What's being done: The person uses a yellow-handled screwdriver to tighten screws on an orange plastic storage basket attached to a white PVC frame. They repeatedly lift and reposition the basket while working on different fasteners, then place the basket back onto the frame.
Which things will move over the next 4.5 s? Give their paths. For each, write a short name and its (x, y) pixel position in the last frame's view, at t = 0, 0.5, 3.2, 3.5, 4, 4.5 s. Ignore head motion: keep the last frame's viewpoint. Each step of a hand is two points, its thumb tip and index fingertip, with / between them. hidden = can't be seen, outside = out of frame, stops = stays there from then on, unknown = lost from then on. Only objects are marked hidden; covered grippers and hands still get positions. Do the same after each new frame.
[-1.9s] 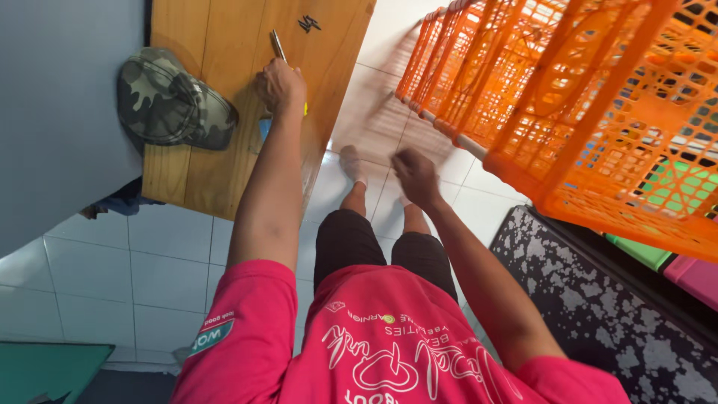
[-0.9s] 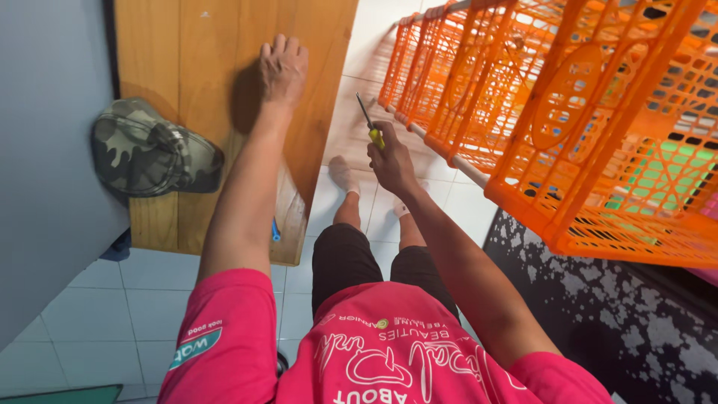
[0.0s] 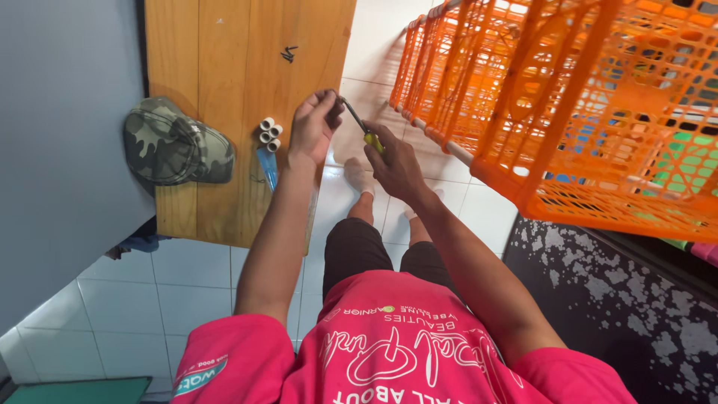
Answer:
yellow-handled screwdriver: (367, 134) (425, 169) outside outside outside outside
small black screw: (340, 99) (398, 134) hidden hidden hidden hidden
left hand: (330, 93)/(332, 93) (390, 127)/(390, 125) (699, 109)/(693, 107) outside outside outside
right hand: (368, 148)/(365, 123) (426, 184)/(427, 161) outside outside outside outside

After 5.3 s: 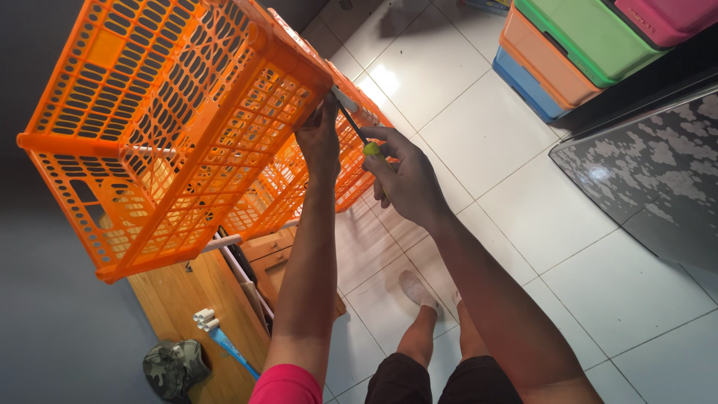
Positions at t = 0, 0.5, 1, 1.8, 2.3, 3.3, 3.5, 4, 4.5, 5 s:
yellow-handled screwdriver: (368, 145) (368, 145) (368, 143) (367, 143) (360, 147) stops
left hand: (330, 98)/(325, 88) (332, 96)/(327, 87) (332, 97)/(327, 85) (338, 100)/(334, 92) (340, 105)/(333, 92) (337, 105)/(337, 94) (334, 103)/(338, 96) (331, 103)/(338, 103) (333, 108)/(329, 95) (334, 108)/(328, 95)
right hand: (366, 154)/(363, 133) (366, 158)/(362, 133) (367, 153)/(362, 131) (362, 164)/(373, 139) (355, 161)/(370, 155) (354, 166)/(369, 159) (366, 153)/(368, 163) (349, 162)/(365, 158) (355, 159)/(370, 161) (360, 154)/(366, 161)

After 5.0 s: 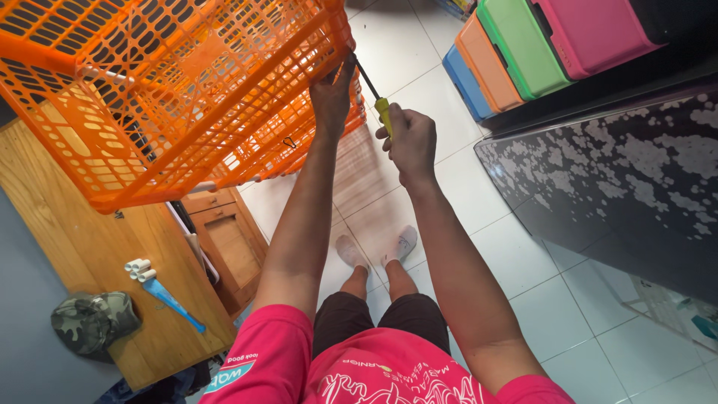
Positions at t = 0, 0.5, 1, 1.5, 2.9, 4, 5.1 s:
yellow-handled screwdriver: (379, 101) (378, 102) (381, 102) (373, 103) (399, 79) (418, 74) (418, 73)
left hand: (351, 59)/(342, 46) (350, 60)/(343, 50) (351, 65)/(342, 56) (339, 79)/(341, 69) (340, 60)/(333, 75) (336, 42)/(330, 64) (354, 36)/(348, 55)
right hand: (385, 107)/(384, 116) (378, 108)/(389, 116) (380, 111)/(395, 108) (377, 112)/(377, 112) (395, 93)/(403, 83) (415, 90)/(422, 79) (415, 89)/(422, 77)

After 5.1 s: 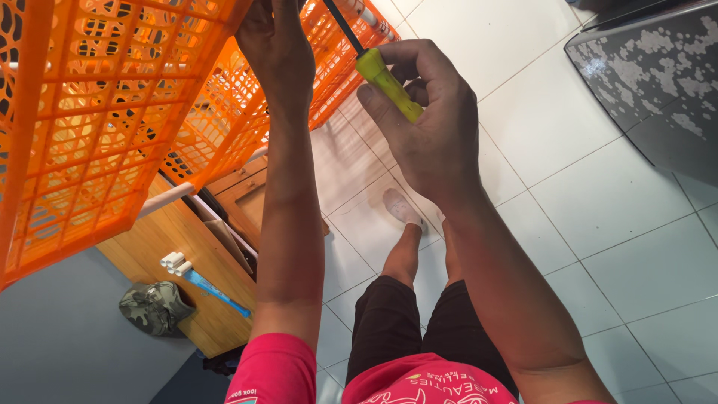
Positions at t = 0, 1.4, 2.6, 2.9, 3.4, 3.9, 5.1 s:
yellow-handled screwdriver: (366, 58) (341, 69) (324, 103) (335, 100) (341, 99) (361, 95) (364, 99)
small black screw: hidden hidden (251, 25) (263, 23) (269, 24) (302, 17) (308, 25)
right hand: (363, 90)/(375, 62) (342, 96)/(356, 68) (326, 118)/(337, 113) (335, 122)/(347, 111) (343, 126)/(353, 109) (362, 119)/(371, 111) (362, 118)/(374, 115)

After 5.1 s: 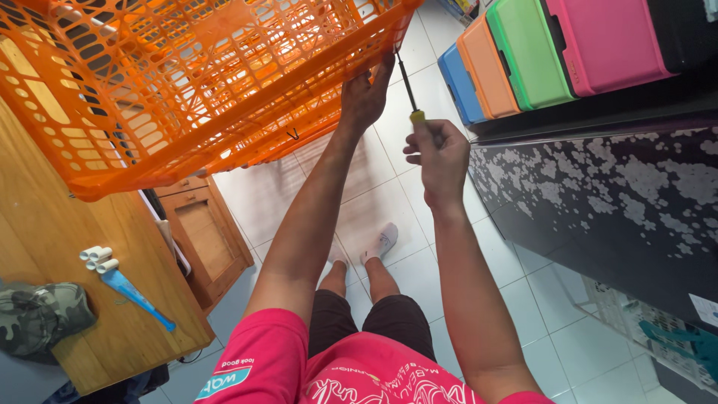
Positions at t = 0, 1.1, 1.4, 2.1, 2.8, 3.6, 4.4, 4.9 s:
left hand: (391, 57)/(387, 44) (387, 59)/(384, 45) (388, 60)/(385, 47) (385, 61)/(381, 48) (382, 60)/(383, 64) (379, 62)/(380, 70) (382, 60)/(385, 69) (382, 60)/(387, 70)

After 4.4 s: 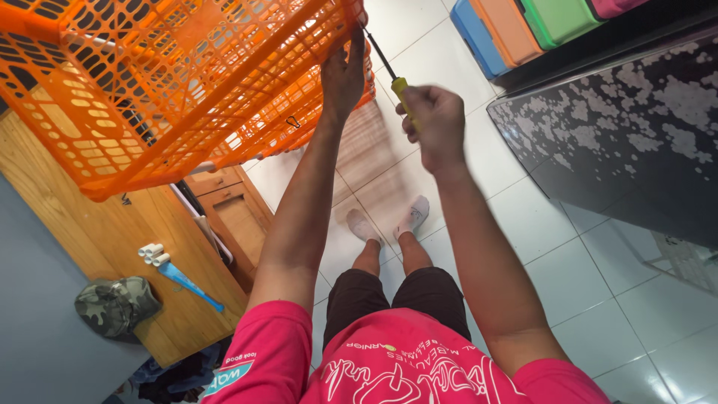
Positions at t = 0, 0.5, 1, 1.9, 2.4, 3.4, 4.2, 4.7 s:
small black screw: (366, 30) (364, 29) (363, 33) (358, 33) (362, 36) (374, 39) (383, 32) (384, 31)
left hand: (358, 30)/(365, 39) (358, 30)/(368, 40) (360, 34)/(362, 29) (363, 37)/(362, 22) (368, 38)/(364, 20) (377, 42)/(370, 23) (384, 33)/(378, 17) (386, 34)/(381, 18)
right hand: (405, 92)/(406, 96) (400, 93)/(407, 95) (399, 98)/(403, 102) (387, 105)/(393, 94) (389, 111)/(398, 98) (403, 101)/(409, 95) (409, 103)/(414, 94) (410, 99)/(414, 97)

